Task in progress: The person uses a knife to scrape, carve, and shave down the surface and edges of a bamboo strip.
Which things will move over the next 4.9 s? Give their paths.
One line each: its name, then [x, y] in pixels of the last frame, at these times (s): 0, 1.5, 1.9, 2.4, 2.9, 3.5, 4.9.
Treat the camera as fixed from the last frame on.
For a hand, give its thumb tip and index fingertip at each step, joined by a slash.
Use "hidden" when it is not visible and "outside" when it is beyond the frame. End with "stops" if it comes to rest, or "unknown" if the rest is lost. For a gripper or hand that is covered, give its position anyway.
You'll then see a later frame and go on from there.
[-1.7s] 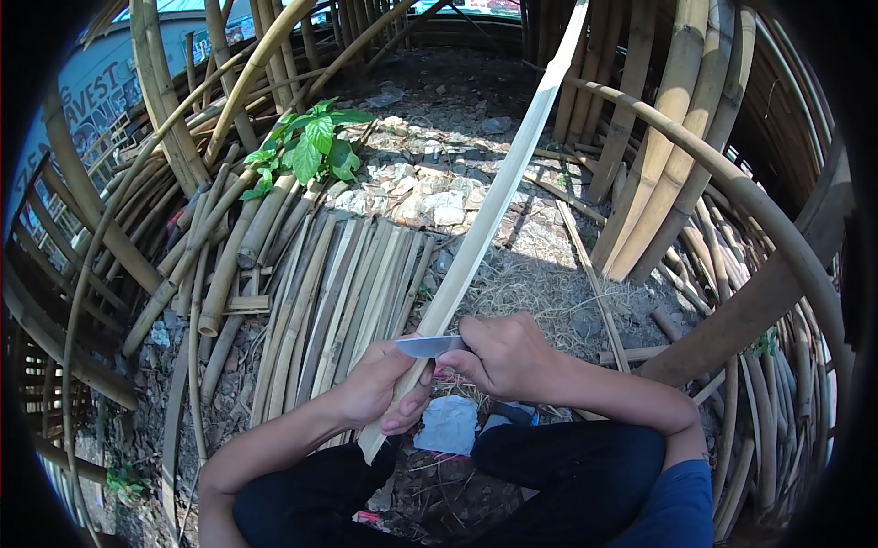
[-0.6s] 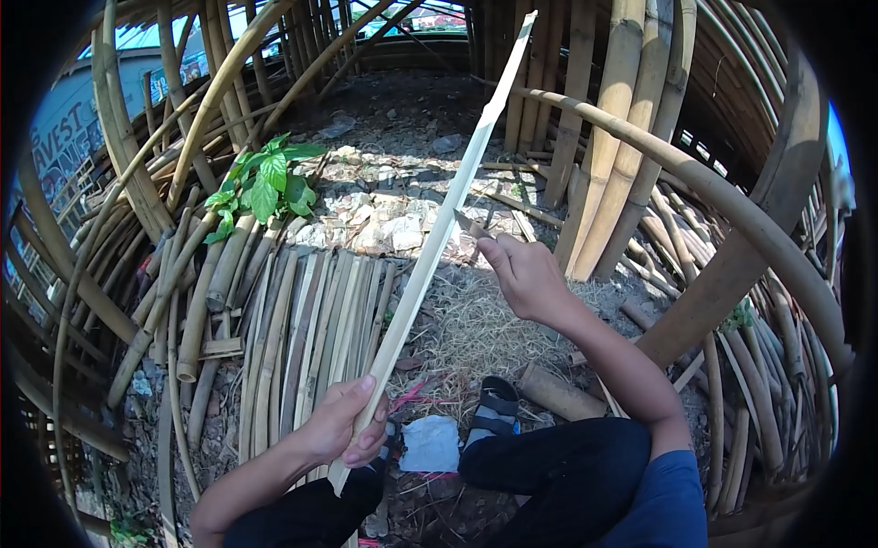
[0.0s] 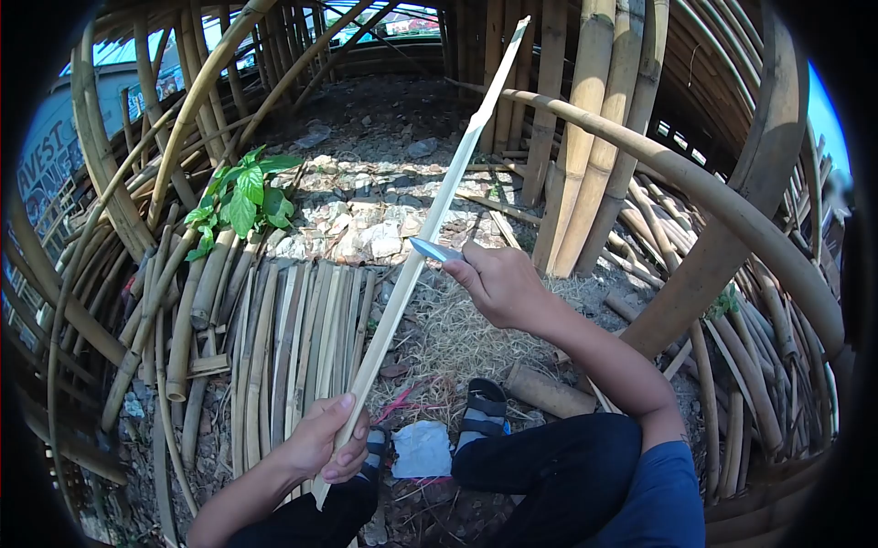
pale flat bamboo strip: [425, 240] [292, 292] [270, 299] [230, 329] [299, 490] [340, 364] [334, 358]
knife with green handle: [453, 256] [483, 293] [393, 368] [450, 318] [432, 362] [427, 310] [390, 351]
left hand: [343, 392]/[360, 434] [302, 360]/[326, 381] [327, 347]/[349, 349] [362, 373]/[338, 348] [392, 459]/[381, 456] [348, 377]/[341, 390] [344, 378]/[322, 393]
right hand: [445, 265]/[470, 274] [489, 293]/[497, 291] [376, 384]/[392, 402] [434, 338]/[442, 344] [436, 396]/[446, 397] [426, 310]/[421, 326] [389, 353]/[403, 378]

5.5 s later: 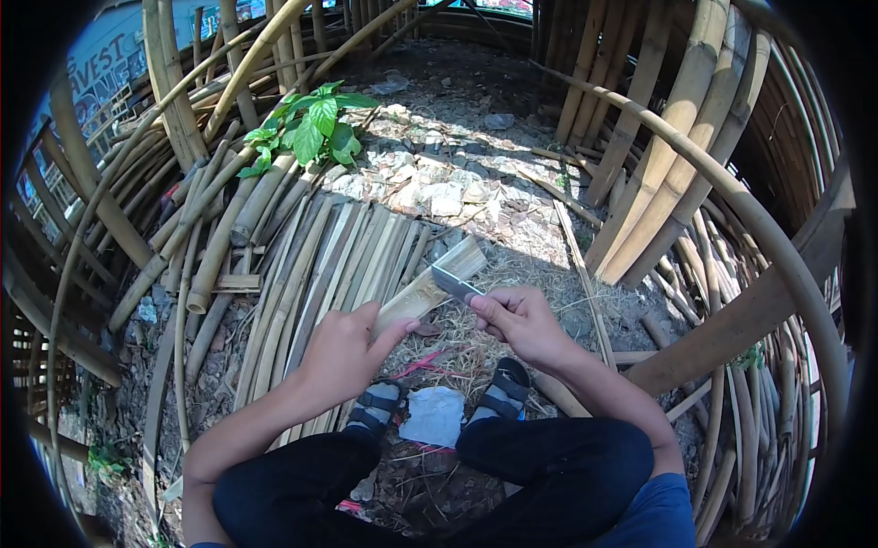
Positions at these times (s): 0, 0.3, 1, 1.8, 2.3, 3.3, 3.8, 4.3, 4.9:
pale flat bamboo strip: [406, 304] [376, 302] [398, 302] [405, 298] [394, 291] [386, 296] [407, 315] [411, 319] [403, 316]
knife with green handle: [471, 295] [554, 234] [446, 286] [447, 295] [511, 242] [555, 220] [457, 278] [449, 302] [500, 270]
left hand: [411, 323]/[373, 337] [378, 322]/[347, 339] [401, 320]/[365, 330] [383, 318]/[382, 311] [368, 314]/[367, 309] [371, 314]/[356, 321] [406, 332]/[390, 346] [408, 335]/[399, 355] [402, 334]/[394, 355]
right hand: [472, 299]/[476, 326] [553, 234]/[552, 264] [450, 284]/[456, 320] [447, 298]/[453, 330] [508, 244]/[506, 279] [555, 218]/[548, 250] [457, 281]/[468, 319] [450, 306]/[459, 336] [501, 268]/[497, 308]

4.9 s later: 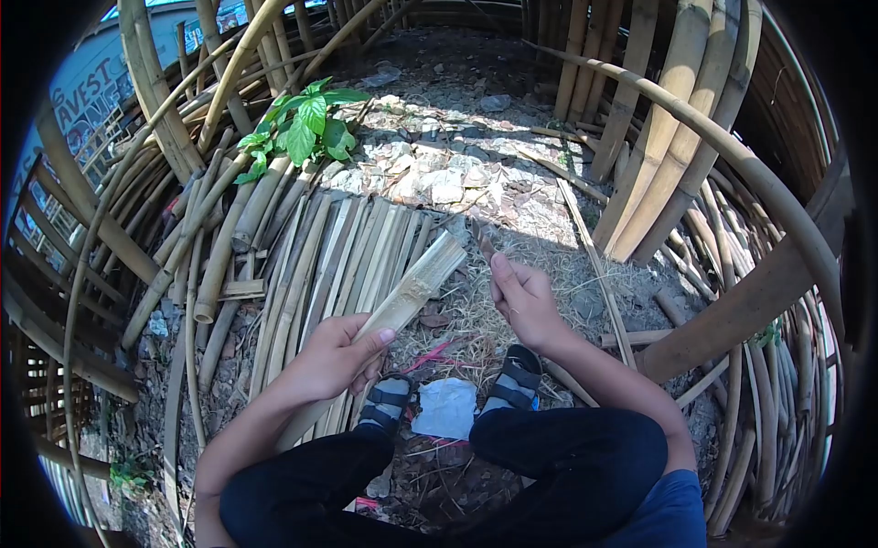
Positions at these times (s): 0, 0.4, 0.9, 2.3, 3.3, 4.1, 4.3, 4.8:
pale flat bamboo strip: [392, 314] [399, 307] [402, 302] [382, 307] [386, 300] [359, 303] [368, 299] [405, 304]
knife with green handle: [492, 258] [448, 310] [454, 294] [542, 208] [450, 291] [586, 187] [547, 226] [548, 251]
left hand: [392, 333]/[386, 355] [395, 314]/[388, 356] [396, 309]/[389, 352] [373, 313]/[365, 360] [386, 304]/[373, 349] [356, 307]/[350, 352] [361, 308]/[356, 351] [431, 316]/[405, 334]
right hand: [493, 256]/[493, 299] [435, 323]/[464, 317] [440, 308]/[478, 302] [542, 207]/[543, 238] [439, 301]/[472, 294] [587, 181]/[582, 214] [554, 210]/[536, 245] [569, 219]/[529, 242]

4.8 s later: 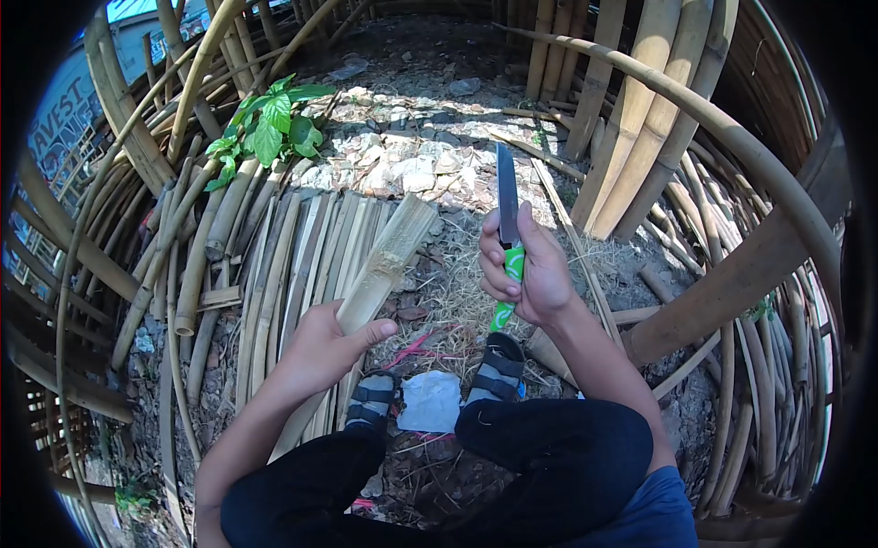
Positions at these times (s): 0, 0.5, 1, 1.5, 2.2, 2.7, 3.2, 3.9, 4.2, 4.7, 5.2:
pale flat bamboo strip: [359, 307] [348, 318] [288, 356] stops
knife with green handle: [510, 238] [487, 255] [438, 271] [424, 303] [424, 309] [429, 306] [418, 299] [417, 299] [429, 309] [429, 311] [416, 306]
left hand: [388, 317]/[366, 337] [361, 331]/[340, 346] [450, 330]/[454, 311] [399, 330]/[389, 336] [400, 330]/[380, 328] [402, 333]/[395, 339] [390, 324]/[385, 341] [398, 324]/[388, 346] [409, 338]/[398, 347] [410, 337]/[400, 349] [393, 326]/[382, 343]
right hand: [532, 201]/[488, 229] [524, 213]/[467, 248] [446, 246]/[405, 264] [429, 289]/[431, 292] [426, 303]/[427, 297] [442, 282]/[437, 293] [431, 276]/[425, 296] [448, 258]/[446, 285] [455, 270]/[449, 291] [464, 275]/[449, 300] [459, 272]/[448, 287]

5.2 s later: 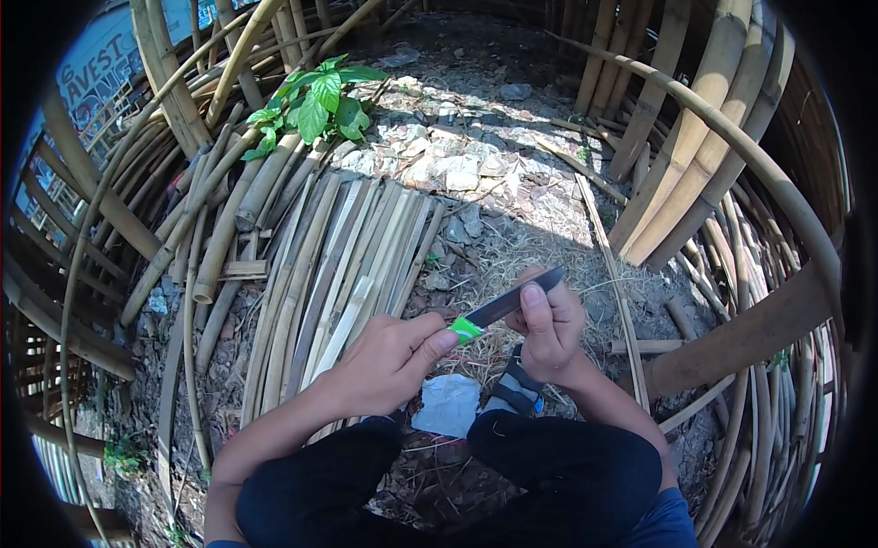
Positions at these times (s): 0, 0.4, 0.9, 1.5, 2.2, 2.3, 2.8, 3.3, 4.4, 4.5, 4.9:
pale flat bamboo strip: [329, 352] [329, 352] [329, 352] [329, 352] [329, 351] [321, 352] [314, 306] [420, 288] [438, 303] [435, 301] [412, 288]
knife with green handle: [480, 318] [481, 319] [489, 317] [472, 299] [479, 300] [480, 298] [489, 300] [558, 256] [549, 256] [546, 255] [561, 256]
left hand: [453, 336]/[435, 350] [457, 340]/[438, 347] [464, 337]/[441, 353] [452, 321]/[442, 338] [333, 374]/[311, 364] [328, 373]/[308, 365] [322, 337]/[305, 333] [412, 342]/[380, 329] [390, 354]/[390, 349] [384, 356]/[384, 346] [360, 350]/[359, 343]
right hand: [530, 290]/[514, 302] [532, 287]/[513, 303] [526, 291]/[500, 308] [462, 315]/[455, 321] [474, 306]/[470, 314] [476, 304]/[470, 313] [488, 302]/[477, 314] [546, 264]/[529, 262] [541, 261]/[556, 281] [541, 260]/[559, 281] [557, 262]/[569, 280]

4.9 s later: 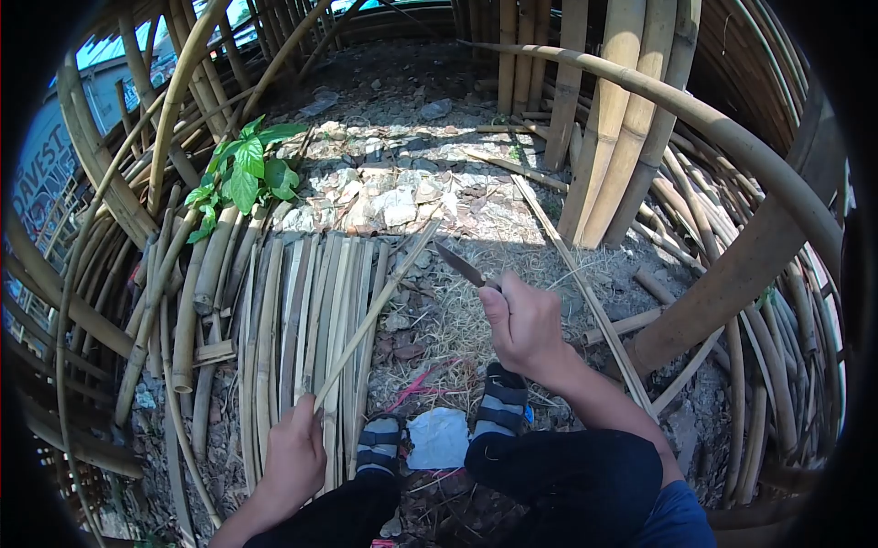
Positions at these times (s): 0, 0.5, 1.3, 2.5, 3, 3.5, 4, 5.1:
pale flat bamboo strip: [351, 348] [369, 364] [362, 374] [358, 383] [362, 377] [357, 377] [358, 375] [377, 376]
knife with green handle: [483, 282] [465, 295] [468, 271] [433, 301] [476, 255] [433, 312] [458, 292] [511, 252]
left hand: [317, 419]/[314, 412] [332, 425]/[330, 421] [336, 428]/[324, 438] [341, 433]/[344, 431] [339, 433]/[336, 444] [331, 419]/[340, 450] [332, 417]/[337, 453] [341, 411]/[360, 435]
right hand: [478, 291]/[500, 303] [452, 304]/[484, 301] [464, 279]/[492, 285] [428, 307]/[454, 308] [477, 262]/[499, 277] [433, 322]/[459, 327] [451, 298]/[479, 297] [482, 248]/[493, 260]

